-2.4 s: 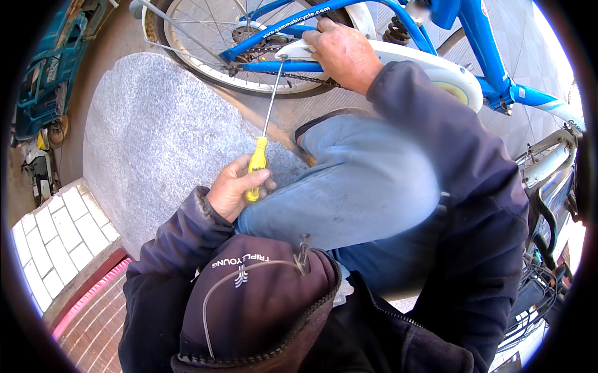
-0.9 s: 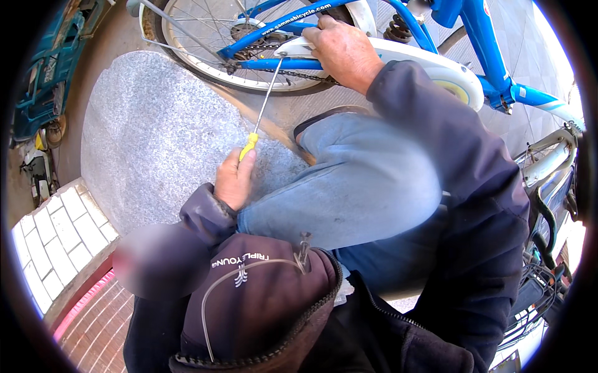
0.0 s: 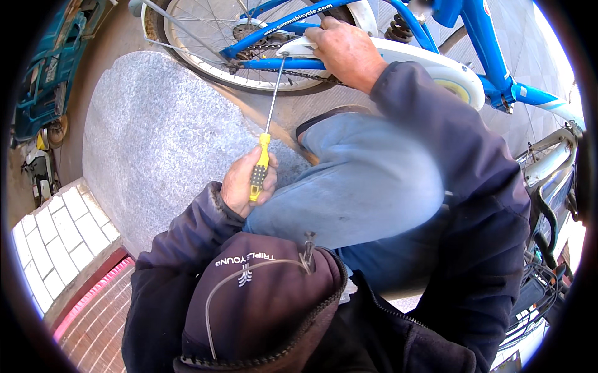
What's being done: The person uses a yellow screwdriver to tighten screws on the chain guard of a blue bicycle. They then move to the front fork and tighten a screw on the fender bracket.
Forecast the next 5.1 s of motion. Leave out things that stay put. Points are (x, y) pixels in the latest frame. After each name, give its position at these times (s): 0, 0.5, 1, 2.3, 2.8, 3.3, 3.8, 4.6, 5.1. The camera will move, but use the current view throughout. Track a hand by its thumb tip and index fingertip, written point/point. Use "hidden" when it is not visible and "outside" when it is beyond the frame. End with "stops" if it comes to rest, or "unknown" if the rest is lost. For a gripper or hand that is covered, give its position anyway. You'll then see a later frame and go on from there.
yellow-handled screwdriver: (264, 142) (266, 142) (255, 141) (499, 116) (509, 143) (519, 125) (447, 185) (467, 210) (478, 216)
left hand: (254, 145)/(274, 163) (261, 146)/(275, 167) (250, 144)/(260, 163) (488, 155)/(484, 120) (495, 42)/(492, 17) outside outside unknown
right hand: (322, 47)/(314, 36) (321, 46)/(313, 35) (317, 51)/(310, 43) (493, 102)/(465, 84) (527, 99)/(508, 94) (527, 106)/(513, 97) (448, 176)/(449, 173) (465, 207)/(464, 203) (477, 217)/(474, 211)

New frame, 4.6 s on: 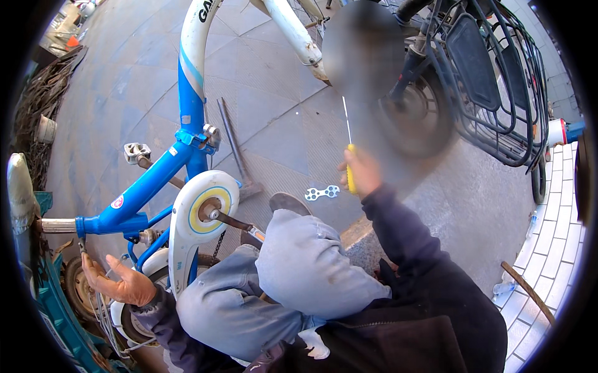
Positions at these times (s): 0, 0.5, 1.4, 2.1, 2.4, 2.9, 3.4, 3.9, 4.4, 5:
yellow-handled screwdriver: (351, 151) (349, 151) (362, 174) hidden hidden hidden (359, 162) (346, 134) (332, 122) (335, 122)
left hand: (106, 256)/(86, 255) (145, 220)/(143, 207) (200, 148)/(199, 138) (205, 271)/(205, 267) (237, 304)/(233, 301) (219, 311)/(215, 310) (225, 289)/(222, 284) (273, 123)/(273, 119) (285, 65)/(287, 65) (290, 51)/(294, 46)
right hand: (343, 159)/(346, 149) (346, 159)/(346, 152) (360, 185)/(368, 178) (368, 184)/(373, 179) (374, 184)/(379, 178) (371, 185)/(376, 179) (352, 175)/(359, 170) (353, 147)/(345, 148) (338, 133)/(331, 137) (341, 134)/(333, 138)

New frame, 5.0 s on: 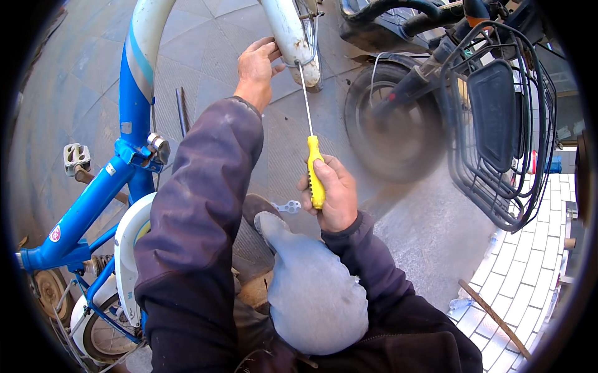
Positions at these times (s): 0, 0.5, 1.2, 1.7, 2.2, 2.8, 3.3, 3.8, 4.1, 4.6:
yellow-handled screwdriver: (313, 144) (310, 143) (301, 140) (284, 143) (278, 142) (282, 137) (286, 134) (285, 131) (287, 132) (286, 135)
left hand: (270, 44)/(276, 38) (278, 48)/(282, 35) (277, 62)/(282, 42) (285, 63)/(279, 66) (301, 74)/(296, 89) (300, 69)/(296, 85) (285, 20)/(287, 27) (303, 34)/(289, 45) (303, 36)/(286, 46) (304, 37)/(284, 49)
right hand: (320, 160)/(308, 161) (324, 158)/(304, 161) (315, 148)/(288, 156) (284, 149)/(268, 161) (285, 172)/(262, 171) (293, 170)/(262, 171) (302, 161)/(263, 163) (299, 158)/(264, 161) (303, 161)/(271, 168) (290, 163)/(265, 177)

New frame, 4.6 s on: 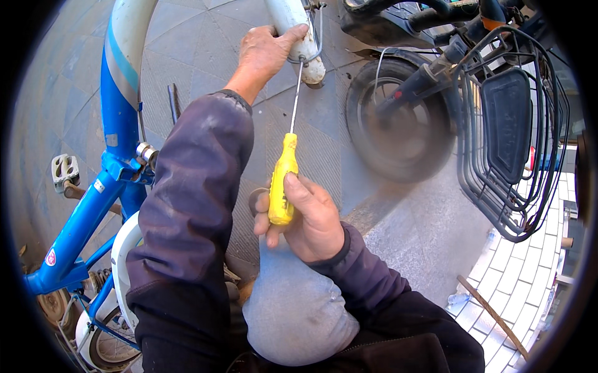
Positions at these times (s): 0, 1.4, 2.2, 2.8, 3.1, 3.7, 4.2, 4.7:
yellow-handled screwdriver: (290, 142) (278, 137) stops
left hand: (307, 30)/(284, 42) (304, 68)/(302, 83) (302, 68)/(302, 84) (301, 67)/(302, 81) (302, 66)/(304, 80) (297, 66)/(304, 80) stops
right hand: (295, 174)/(267, 187) (280, 183)/(255, 179) (274, 179)/(252, 185) (273, 183)/(260, 184) (281, 179)/(256, 182) (280, 181)/(259, 186) (285, 177)/(258, 182) (286, 176)/(261, 185)

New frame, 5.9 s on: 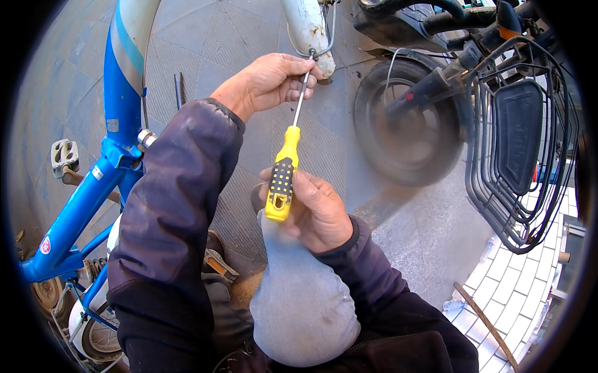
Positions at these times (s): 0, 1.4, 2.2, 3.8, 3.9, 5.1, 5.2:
right hand: (303, 168)/(273, 179) (304, 171)/(277, 171) (309, 166)/(275, 170) (314, 168)/(279, 170) stops

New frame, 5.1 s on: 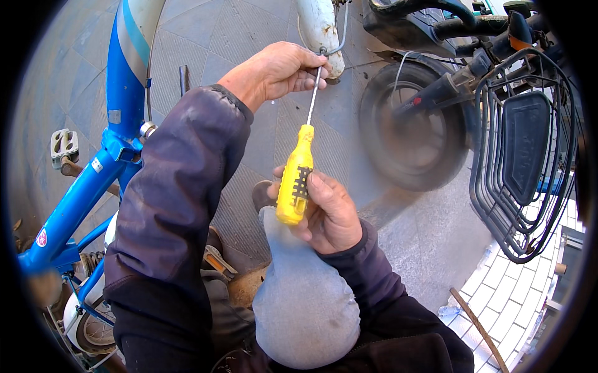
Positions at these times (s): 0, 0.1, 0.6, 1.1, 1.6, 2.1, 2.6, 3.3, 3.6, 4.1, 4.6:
yellow-handled screwdriver: (306, 133) (309, 134) (311, 133) (314, 132) (311, 131) (314, 128) (316, 126) (318, 124) (314, 122) (317, 123) (296, 119)
left hand: (322, 56)/(328, 66) (322, 57)/(328, 66) (324, 57)/(329, 65) (324, 57)/(329, 65) (323, 57)/(329, 65) (325, 58)/(333, 73) (326, 58)/(333, 70) (326, 60)/(331, 77) (314, 76)/(304, 91) (276, 176)/(265, 161) (284, 188)/(256, 170)
right hand: (320, 171)/(285, 173) (322, 171)/(286, 171) (327, 174)/(288, 170) (330, 175)/(292, 173) (321, 173)/(286, 172) (328, 170)/(283, 164) (334, 168)/(291, 171) (335, 151)/(287, 171) (335, 140)/(293, 166) (330, 133)/(293, 145) (300, 130)/(249, 142)

